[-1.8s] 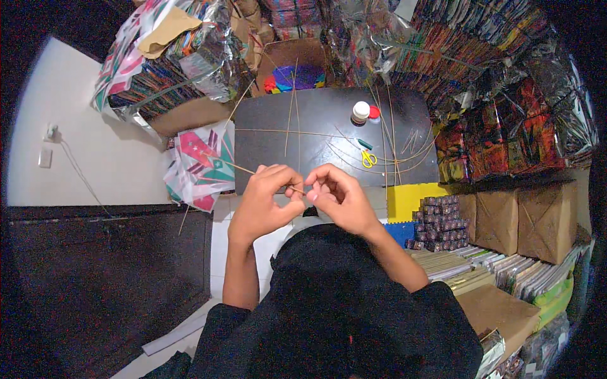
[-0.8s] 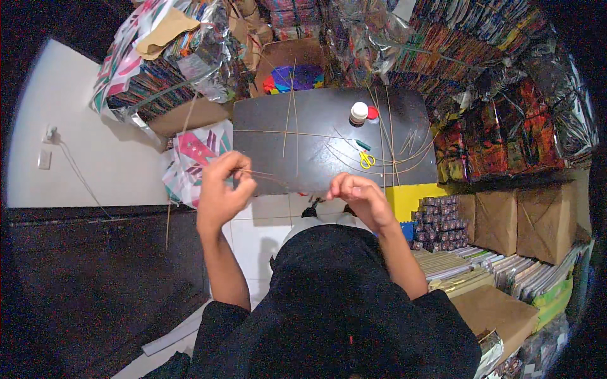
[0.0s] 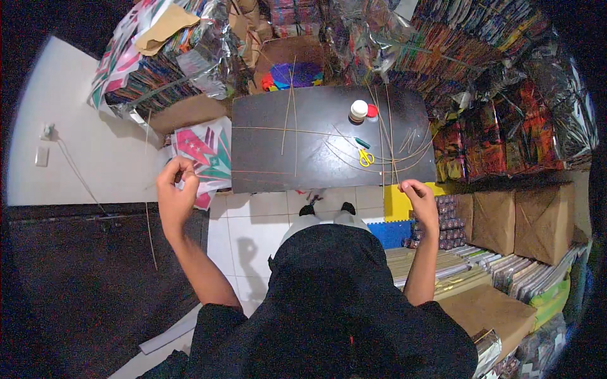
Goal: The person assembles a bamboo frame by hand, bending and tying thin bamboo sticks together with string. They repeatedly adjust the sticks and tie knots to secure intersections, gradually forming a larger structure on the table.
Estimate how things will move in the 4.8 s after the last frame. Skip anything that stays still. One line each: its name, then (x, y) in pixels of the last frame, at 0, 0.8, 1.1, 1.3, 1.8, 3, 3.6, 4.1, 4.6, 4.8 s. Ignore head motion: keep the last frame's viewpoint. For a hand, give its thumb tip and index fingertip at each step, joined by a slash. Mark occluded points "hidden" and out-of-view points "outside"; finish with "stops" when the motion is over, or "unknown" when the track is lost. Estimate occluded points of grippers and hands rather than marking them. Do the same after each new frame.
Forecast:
bamboo cross kite frame: (148, 163) (187, 144) (202, 137) (196, 134) (192, 121) (224, 94) (309, 82) (339, 79) (344, 70) (346, 69)
left hand: (190, 175)/(188, 175) (287, 199)/(282, 191) (303, 205)/(298, 196) (302, 205)/(298, 197) (309, 203)/(307, 190) (249, 122)/(249, 115) (314, 129)/(319, 120) (335, 131)/(342, 123) (339, 128)/(344, 118) (341, 126)/(346, 116)
right hand: (403, 185)/(400, 187) (335, 191)/(333, 170) (311, 202)/(308, 179) (315, 195)/(313, 180) (314, 196)/(317, 196) (333, 215)/(336, 213) (339, 193)/(342, 187) (353, 134)/(353, 125) (352, 110)/(356, 99) (352, 103)/(357, 94)

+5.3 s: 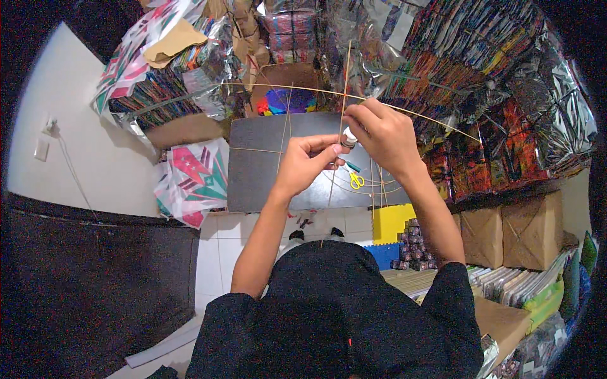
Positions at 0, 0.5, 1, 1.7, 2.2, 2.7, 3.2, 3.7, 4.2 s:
bamboo cross kite frame: (344, 94) (343, 97) (340, 107) (309, 158) (311, 146) (309, 140) (308, 143) stops
left hand: (339, 146)/(343, 138) (337, 149)/(341, 140) (334, 154)/(337, 142) (303, 159)/(306, 147) (298, 158)/(302, 148) (298, 148)/(297, 142) (301, 151)/(300, 145) stops
right hand: (349, 122)/(353, 115) (348, 124)/(350, 117) (340, 130)/(340, 128) (331, 160)/(332, 152) (324, 164)/(323, 154) (319, 160)/(320, 154) stops

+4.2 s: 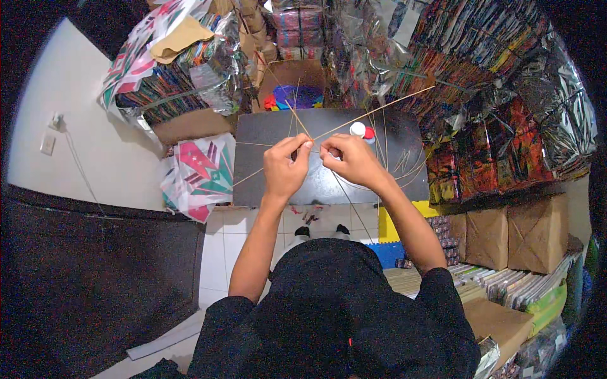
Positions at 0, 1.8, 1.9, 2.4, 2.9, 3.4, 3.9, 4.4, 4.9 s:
bamboo cross kite frame: (313, 139) (316, 131) (313, 130) (321, 131) (323, 127) (301, 133) (259, 130) (236, 130) (226, 204)
left hand: (309, 144)/(306, 140) (320, 156)/(319, 153) (319, 155)/(318, 153) (323, 159)/(323, 154) (325, 157)/(326, 152) (305, 159)/(303, 154) (272, 155)/(272, 151) (271, 156)/(257, 153) (308, 163)/(314, 150)
right hand: (323, 157)/(325, 152) (334, 158)/(337, 151) (335, 157)/(339, 150) (333, 154)/(335, 146) (332, 154)/(334, 143) (349, 147)/(350, 141) (367, 140)/(370, 133) (352, 147)/(353, 139) (336, 164)/(335, 157)

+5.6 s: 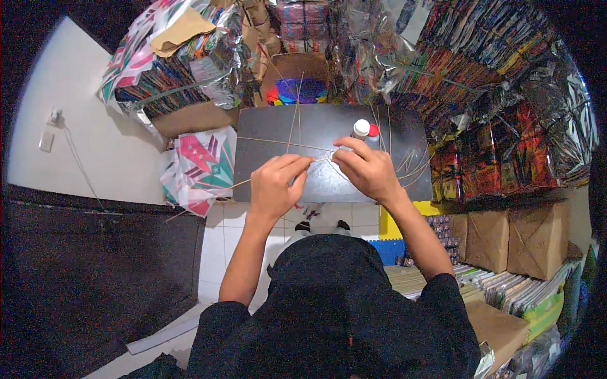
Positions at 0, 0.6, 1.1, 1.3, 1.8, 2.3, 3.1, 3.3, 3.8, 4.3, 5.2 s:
bamboo cross kite frame: (226, 189) (226, 171) (226, 170) (224, 173) (225, 181) (223, 193) (223, 186) (224, 185) (222, 191) (220, 200) (225, 211)
left hand: (304, 171)/(310, 160) (325, 172)/(319, 154) (322, 170)/(322, 164) (319, 169)/(319, 165) (321, 172)/(321, 168) (315, 168)/(315, 164) (316, 174)/(314, 171) (316, 180)/(315, 177) (315, 181)/(312, 178) (315, 182)/(313, 178) (310, 179)/(308, 174)
right hand: (339, 163)/(340, 157) (329, 168)/(329, 156) (332, 168)/(331, 157) (331, 169)/(331, 161) (331, 166)/(331, 162) (327, 171)/(325, 161) (327, 174)/(325, 166) (328, 173)/(324, 166) (326, 179)/(323, 172) (326, 180)/(322, 173) (327, 184)/(327, 177)

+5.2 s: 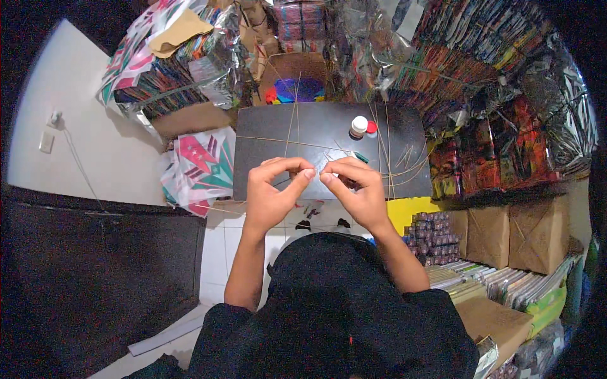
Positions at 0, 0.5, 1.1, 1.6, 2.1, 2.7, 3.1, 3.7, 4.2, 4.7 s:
bamboo cross kite frame: (225, 206) (227, 217) (229, 217) (230, 214) (229, 210) (228, 214) (228, 217) stops
left hand: (308, 173)/(307, 168) (311, 177)/(307, 175) (318, 183)/(315, 181) (322, 189)/(320, 182) (322, 192)/(326, 183) (317, 187)/(318, 181) (307, 183)/(309, 178) (312, 188)/(311, 183) stops
right hand: (325, 178)/(325, 171) (325, 178)/(322, 178) (328, 177)/(321, 178) (330, 181)/(323, 188) (331, 183)/(323, 190) (330, 186)/(325, 192) (332, 188)/(327, 193) (322, 188)/(318, 189) stops

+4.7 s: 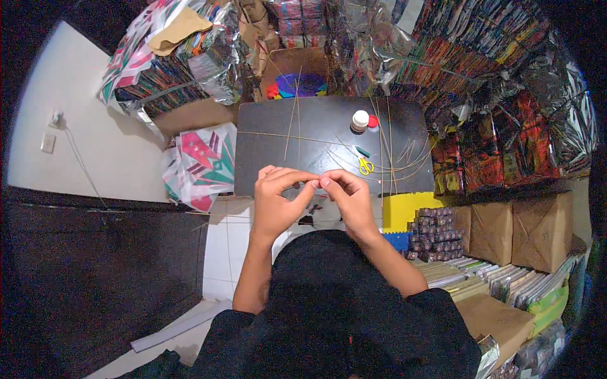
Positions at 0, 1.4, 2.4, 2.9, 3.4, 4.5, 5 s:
bamboo cross kite frame: (227, 215) (228, 218) (243, 222) (249, 220) (247, 214) (288, 164) (296, 168)
left hand: (314, 183)/(313, 179) (312, 186)/(313, 179) (221, 152)/(222, 144) (216, 158)/(224, 151) (258, 213)/(261, 211) (287, 163)/(290, 159) (292, 159)/(300, 157)
right hand: (323, 179)/(318, 181) (332, 184)/(329, 188) (374, 163)/(382, 147) (360, 151)/(350, 153) (371, 140)/(363, 137) (331, 131)/(332, 132) (312, 149)/(313, 147)

